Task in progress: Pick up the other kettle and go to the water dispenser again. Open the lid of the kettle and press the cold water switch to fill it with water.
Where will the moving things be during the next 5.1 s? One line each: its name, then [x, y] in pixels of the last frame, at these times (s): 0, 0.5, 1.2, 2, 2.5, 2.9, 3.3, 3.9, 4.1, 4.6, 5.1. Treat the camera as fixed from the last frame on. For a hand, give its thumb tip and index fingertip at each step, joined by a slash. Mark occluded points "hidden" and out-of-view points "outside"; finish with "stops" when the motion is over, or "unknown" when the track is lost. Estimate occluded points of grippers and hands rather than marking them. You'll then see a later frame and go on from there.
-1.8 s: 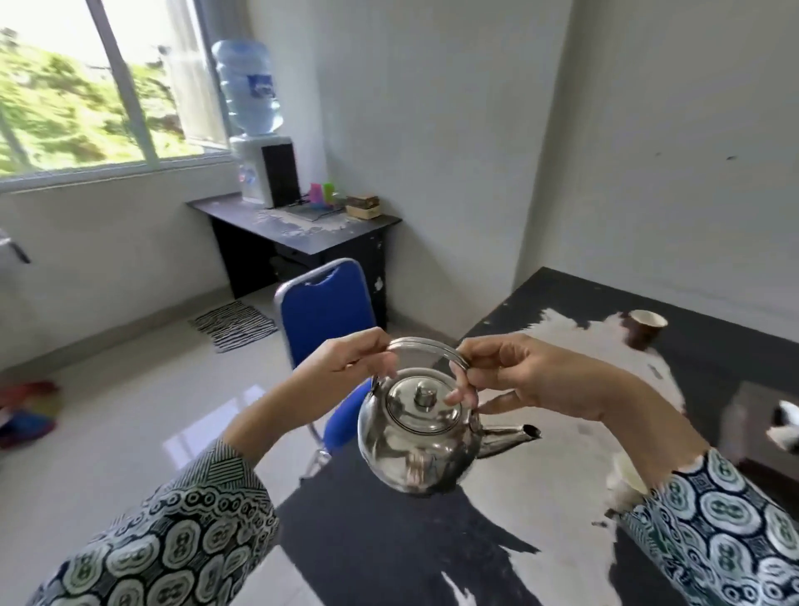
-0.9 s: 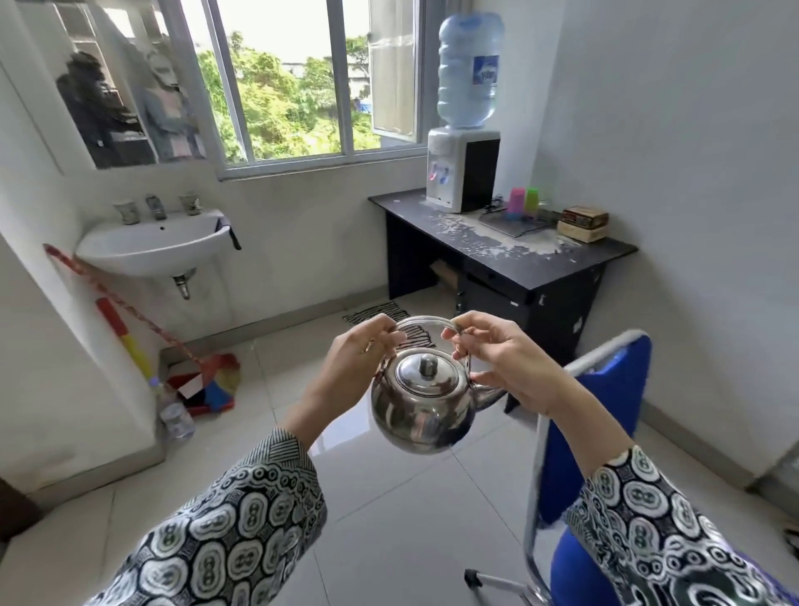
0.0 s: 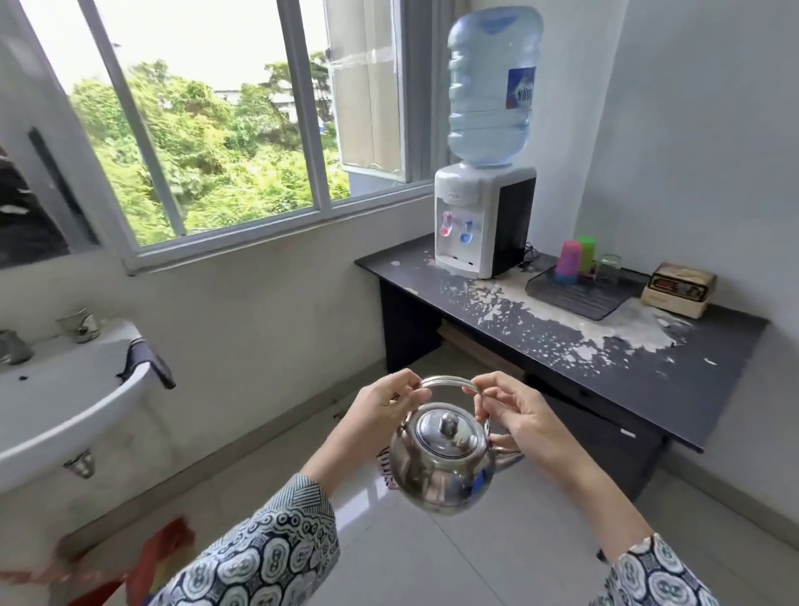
stainless steel kettle: [442, 460] [416, 297] [422, 254] [425, 250] [426, 249] [428, 260] [425, 260] [431, 259] stops
round steel kettle lid: [447, 430] [420, 284] [426, 249] [426, 248] [428, 246] [433, 258] [434, 263] [472, 272] [471, 299] [467, 316] [467, 316]
left hand: [432, 390]/[429, 400] [411, 266]/[409, 270] [420, 240]/[420, 242] [412, 249]/[414, 250] [419, 244]/[423, 249] [431, 262]/[436, 248] [431, 260]/[437, 246] [431, 261]/[437, 249] [429, 264]/[436, 250] [427, 262]/[435, 250] [428, 256]/[438, 246]
right hand: [478, 397]/[464, 395] [438, 270]/[429, 262] [436, 246]/[431, 238] [427, 264]/[421, 256] [434, 252]/[431, 247] [426, 251]/[434, 246] [428, 251]/[433, 246] [464, 250]/[462, 247] [461, 274]/[462, 274] [450, 261]/[455, 261] [457, 264]/[456, 262]

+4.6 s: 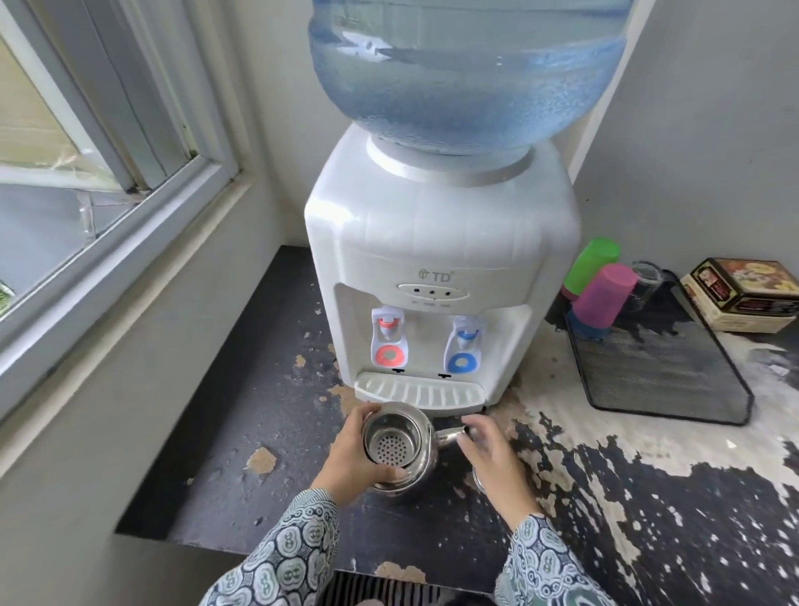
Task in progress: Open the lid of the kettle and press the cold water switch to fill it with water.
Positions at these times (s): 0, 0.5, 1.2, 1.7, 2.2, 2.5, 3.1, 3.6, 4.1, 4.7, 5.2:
stainless steel kettle: [399, 449] [411, 447] [460, 410] [471, 399] stops
blue cold water tap lever: [462, 361] [462, 361] [462, 361] [462, 361] [462, 365] [464, 373] [478, 377] [480, 377] [492, 362] stops
left hand: [406, 478]/[386, 411] [416, 478]/[396, 405] [493, 447]/[433, 364] [491, 414]/[446, 355] [495, 414]/[451, 350] [488, 417]/[450, 352] [491, 418]/[452, 352] stops
right hand: [457, 438]/[457, 424] [469, 431]/[466, 429] [513, 398]/[511, 398] [528, 363]/[524, 363] [472, 357]/[492, 379] [475, 368]/[501, 387] [491, 367]/[513, 390] [493, 364]/[515, 389] [505, 344]/[525, 377] [512, 342]/[523, 376] [513, 343]/[516, 373]

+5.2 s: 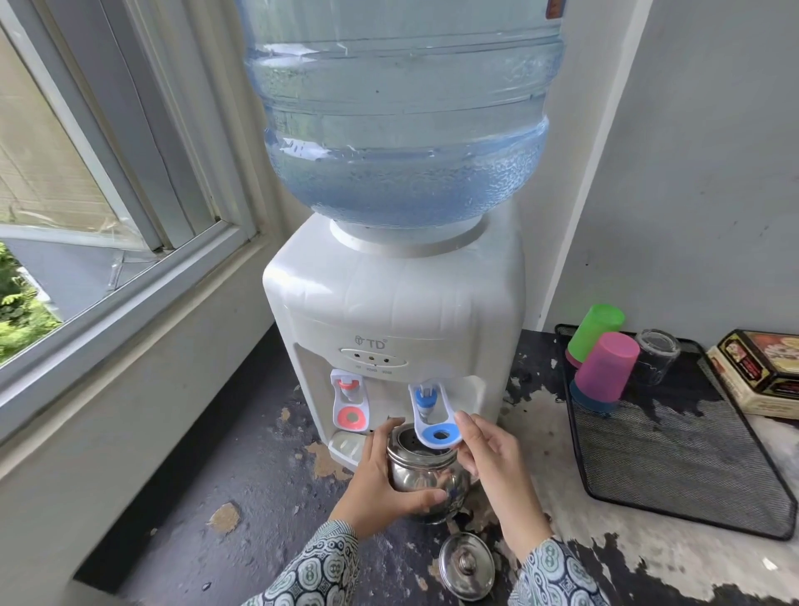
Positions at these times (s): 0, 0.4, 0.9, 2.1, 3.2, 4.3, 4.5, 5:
stainless steel kettle: [427, 476] [426, 476] [425, 474] [427, 474] [425, 477] [417, 485] [396, 506] [357, 562]
blue cold water tap lever: [439, 434] [440, 433] [440, 434] [440, 433] [434, 448] [423, 430] stops
left hand: [448, 501]/[411, 419] [447, 499]/[408, 418] [445, 499]/[411, 422] [445, 499]/[411, 423] [445, 501]/[409, 418] [436, 538]/[396, 447] [412, 568]/[371, 463] outside/[338, 543]
right hand: [457, 415]/[460, 450] [455, 416]/[451, 443] [454, 417]/[460, 452] [455, 408]/[463, 436] [441, 434]/[448, 446] [485, 486]/[476, 477] [465, 513]/[458, 511] [426, 571]/[416, 572]

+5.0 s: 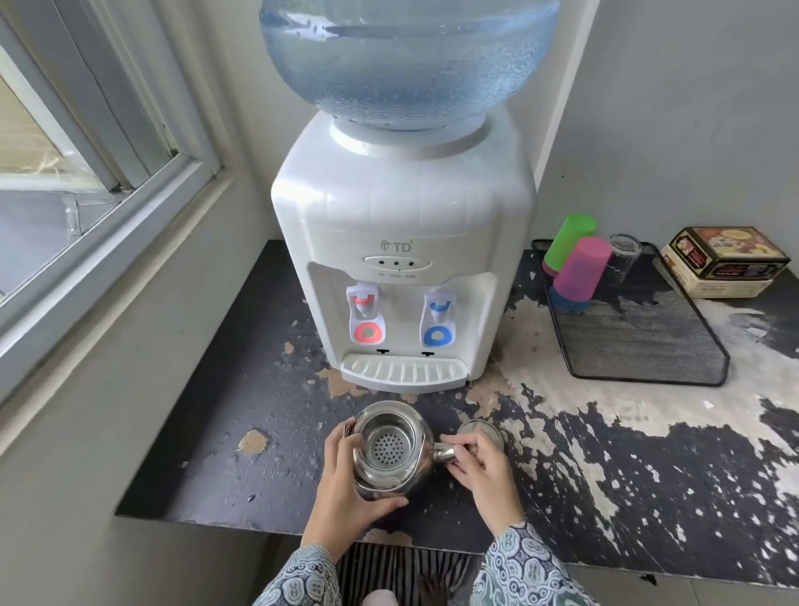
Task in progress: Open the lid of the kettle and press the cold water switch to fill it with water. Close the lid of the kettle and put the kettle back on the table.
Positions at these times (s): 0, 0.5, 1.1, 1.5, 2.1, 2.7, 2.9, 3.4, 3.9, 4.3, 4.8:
stainless steel kettle: [392, 450] [389, 451] [381, 462] [378, 463] [379, 459] [387, 455] [391, 452] [388, 455] [427, 521] outside hidden
round steel kettle lid: [481, 436] [476, 441] [385, 418] [382, 437] [383, 440] [388, 440] [388, 437] [386, 438] [422, 495] outside hidden
left hand: [411, 505]/[373, 439] [402, 507]/[368, 419] [402, 504]/[361, 411] [400, 504]/[367, 415] [403, 504]/[369, 412] [384, 435]/[366, 424] [375, 411]/[353, 427] [352, 421]/[343, 426] [382, 475]/[360, 478] outside unknown
right hand: [453, 447]/[444, 449] [471, 444]/[475, 435] [383, 424]/[383, 409] [377, 444]/[378, 424] [375, 456]/[375, 424] [394, 466]/[382, 423] [396, 438]/[381, 404] [403, 441]/[391, 405] [442, 473]/[464, 489] outside unknown

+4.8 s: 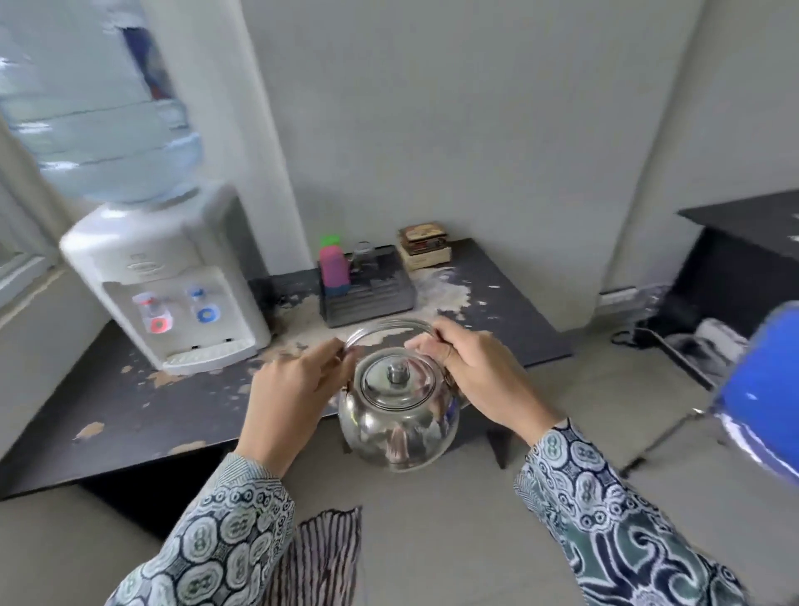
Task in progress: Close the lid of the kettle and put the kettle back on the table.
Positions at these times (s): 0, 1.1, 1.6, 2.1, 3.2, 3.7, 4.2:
stainless steel kettle: [398, 410] outside outside outside outside outside outside
round steel kettle lid: [397, 377] outside outside outside outside outside outside
left hand: [356, 354]/[340, 367] outside outside outside outside outside outside
right hand: [415, 336]/[420, 343] outside outside outside outside outside outside

